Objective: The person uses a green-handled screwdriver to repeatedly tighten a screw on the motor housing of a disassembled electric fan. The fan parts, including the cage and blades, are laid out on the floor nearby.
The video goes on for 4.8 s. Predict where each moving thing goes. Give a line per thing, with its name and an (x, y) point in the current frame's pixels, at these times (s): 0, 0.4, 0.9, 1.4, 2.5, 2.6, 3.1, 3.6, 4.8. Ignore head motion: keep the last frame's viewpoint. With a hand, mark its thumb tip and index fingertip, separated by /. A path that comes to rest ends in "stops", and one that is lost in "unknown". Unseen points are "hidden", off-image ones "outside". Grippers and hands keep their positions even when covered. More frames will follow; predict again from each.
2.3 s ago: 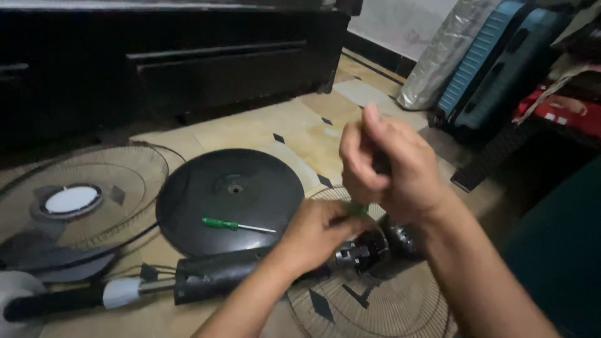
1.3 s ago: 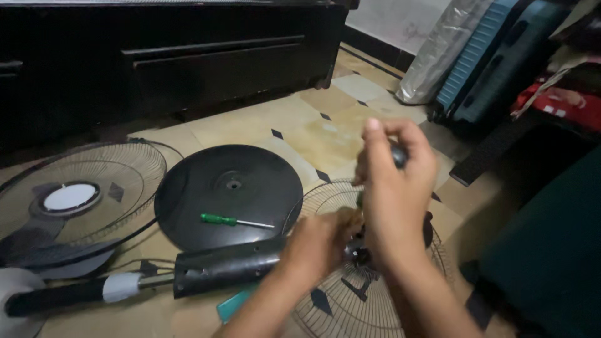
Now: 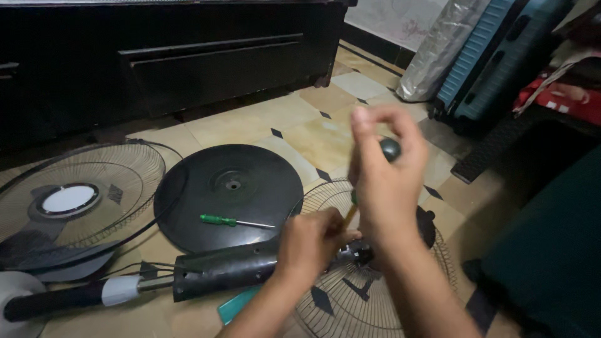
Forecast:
large green-handled screwdriver with yellow shaft: (358, 196) (348, 205) (351, 201) (366, 192) (366, 182) (363, 185) (458, 194) (470, 255) (367, 246)
left hand: (353, 233)/(339, 226) (335, 244)/(345, 237) (354, 245)/(331, 237) (339, 246)/(328, 239) (332, 255)/(333, 242) (334, 254)/(332, 242) (307, 282)/(306, 225) (299, 291)/(305, 235) (323, 272)/(322, 230)
right hand: (356, 115)/(358, 123) (338, 164)/(340, 176) (346, 129)/(343, 146) (363, 120)/(368, 129) (360, 132)/(372, 132) (356, 124)/(356, 143) (451, 176)/(453, 187) (448, 245)/(451, 245) (358, 262)/(348, 254)

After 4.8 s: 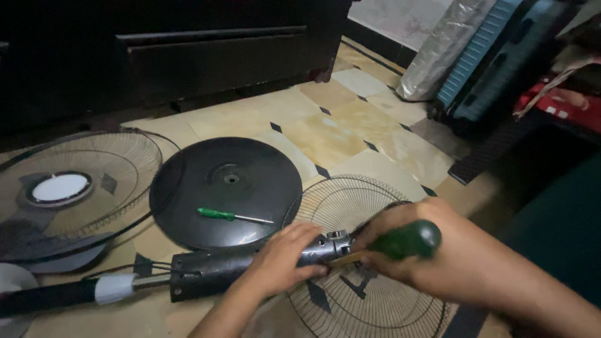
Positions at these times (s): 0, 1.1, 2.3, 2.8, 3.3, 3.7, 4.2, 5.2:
large green-handled screwdriver with yellow shaft: (377, 249) (374, 205) (386, 211) (433, 262) (437, 269) (416, 264) (397, 254) (380, 202)
left hand: (325, 272)/(326, 229) (340, 247)/(344, 241) (340, 254)/(331, 244) (316, 281)/(303, 231) (316, 282)/(302, 231) (317, 282)/(302, 232) (314, 280)/(302, 232) (362, 238)/(353, 233)
right hand: (368, 265)/(356, 256) (402, 109)/(417, 183) (373, 193)/(371, 168) (429, 276)/(421, 260) (439, 289)/(423, 267) (413, 284)/(401, 267) (387, 270)/(381, 256) (372, 160)/(380, 155)

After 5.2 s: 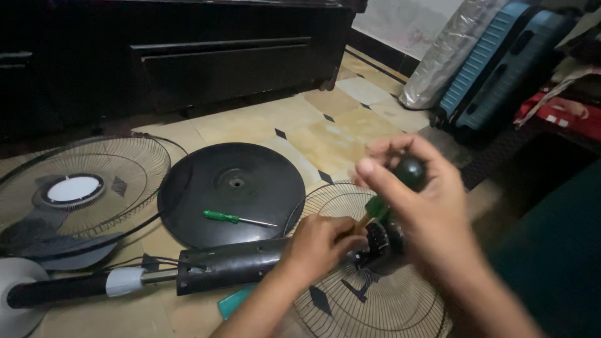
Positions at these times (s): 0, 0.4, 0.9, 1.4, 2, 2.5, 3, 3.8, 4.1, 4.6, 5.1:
large green-handled screwdriver with yellow shaft: (377, 207) (371, 207) (368, 208) (367, 190) (378, 192) (379, 205) (377, 205) (474, 236) (439, 253) (428, 254) (423, 255)
left hand: (362, 242)/(353, 237) (346, 242)/(351, 233) (353, 249)/(341, 235) (350, 247)/(334, 237) (343, 252)/(334, 245) (345, 264)/(345, 253) (353, 262)/(340, 246) (305, 291)/(303, 232) (304, 291)/(298, 239) stops
right hand: (371, 167)/(378, 162) (388, 151)/(387, 179) (391, 148)/(385, 175) (363, 154)/(396, 154) (367, 186)/(360, 152) (386, 210)/(347, 181) (362, 183)/(356, 161) (473, 246)/(476, 228) (446, 268)/(456, 251) (435, 269)/(449, 262) (430, 269)/(452, 264)

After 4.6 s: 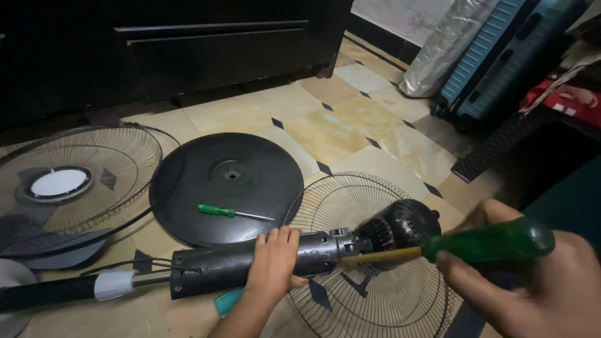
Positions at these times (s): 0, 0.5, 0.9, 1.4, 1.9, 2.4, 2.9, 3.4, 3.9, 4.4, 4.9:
large green-handled screwdriver with yellow shaft: (438, 249) (432, 249) (429, 249) (418, 248) (402, 246) (397, 228) (389, 203) (368, 177) (357, 175) (379, 190) (441, 287)
left hand: (302, 284)/(296, 233) (303, 284)/(295, 234) (304, 285)/(296, 235) (304, 285)/(295, 235) (304, 285)/(296, 235) (322, 276)/(316, 225) (362, 243)/(353, 235) (342, 231)/(343, 226) (346, 234)/(330, 226) (343, 248)/(333, 236) (303, 286)/(298, 230)
right hand: (445, 264)/(460, 256) (439, 264)/(463, 259) (436, 265)/(444, 253) (436, 273)/(442, 253) (416, 270)/(424, 256) (393, 230)/(407, 225) (384, 126)/(396, 151) (358, 85)/(348, 129) (347, 158)/(352, 137) (367, 204)/(369, 173) (439, 299)/(429, 280)

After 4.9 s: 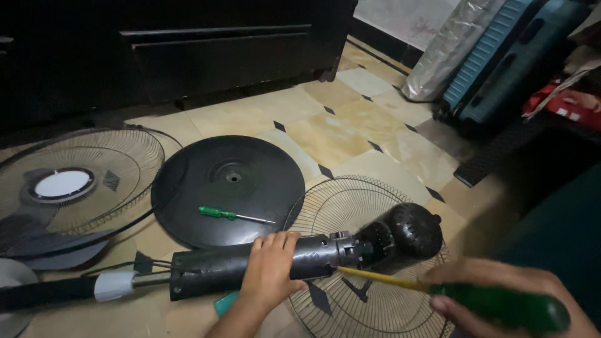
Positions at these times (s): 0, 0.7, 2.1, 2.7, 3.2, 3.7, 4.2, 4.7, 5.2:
large green-handled screwdriver with yellow shaft: (441, 291) (399, 262) (389, 233) (381, 210) (376, 194) (379, 195) (388, 199) (393, 200) (380, 196)
left hand: (304, 290)/(299, 234) (304, 287)/(298, 236) (345, 264)/(342, 257) (342, 255)/(343, 246) (347, 251)/(345, 239) (359, 247)/(336, 236) (362, 250)/(344, 241) (354, 245)/(356, 232) (353, 246)/(352, 232)
right hand: (440, 303)/(429, 285) (384, 276)/(384, 264) (429, 211)/(424, 245) (370, 143)/(371, 170) (409, 170)/(397, 164) (386, 173)/(396, 158) (377, 173)/(398, 151) (382, 189)/(369, 157) (420, 194)/(386, 194)

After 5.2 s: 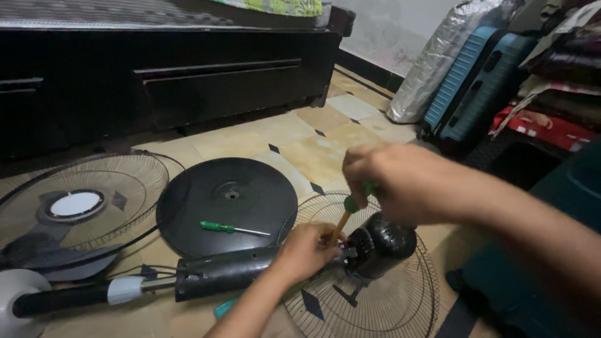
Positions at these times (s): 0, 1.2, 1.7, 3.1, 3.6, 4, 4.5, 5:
large green-handled screwdriver with yellow shaft: (353, 203) (362, 206) (403, 251) (381, 248) (369, 235) (357, 216) (347, 192) (358, 185)
left hand: (339, 252)/(338, 240) (343, 254)/(326, 247) (296, 291)/(290, 242) (297, 294)/(289, 246) (295, 292)/(292, 245) (329, 261)/(329, 252) (334, 256)/(337, 242) (340, 249)/(329, 243)
right hand: (384, 200)/(358, 201) (355, 179)/(379, 152) (387, 257)/(382, 251) (363, 258)/(362, 254) (366, 250)/(356, 252) (349, 232)/(325, 216) (343, 195)/(333, 187) (360, 165)/(362, 160)

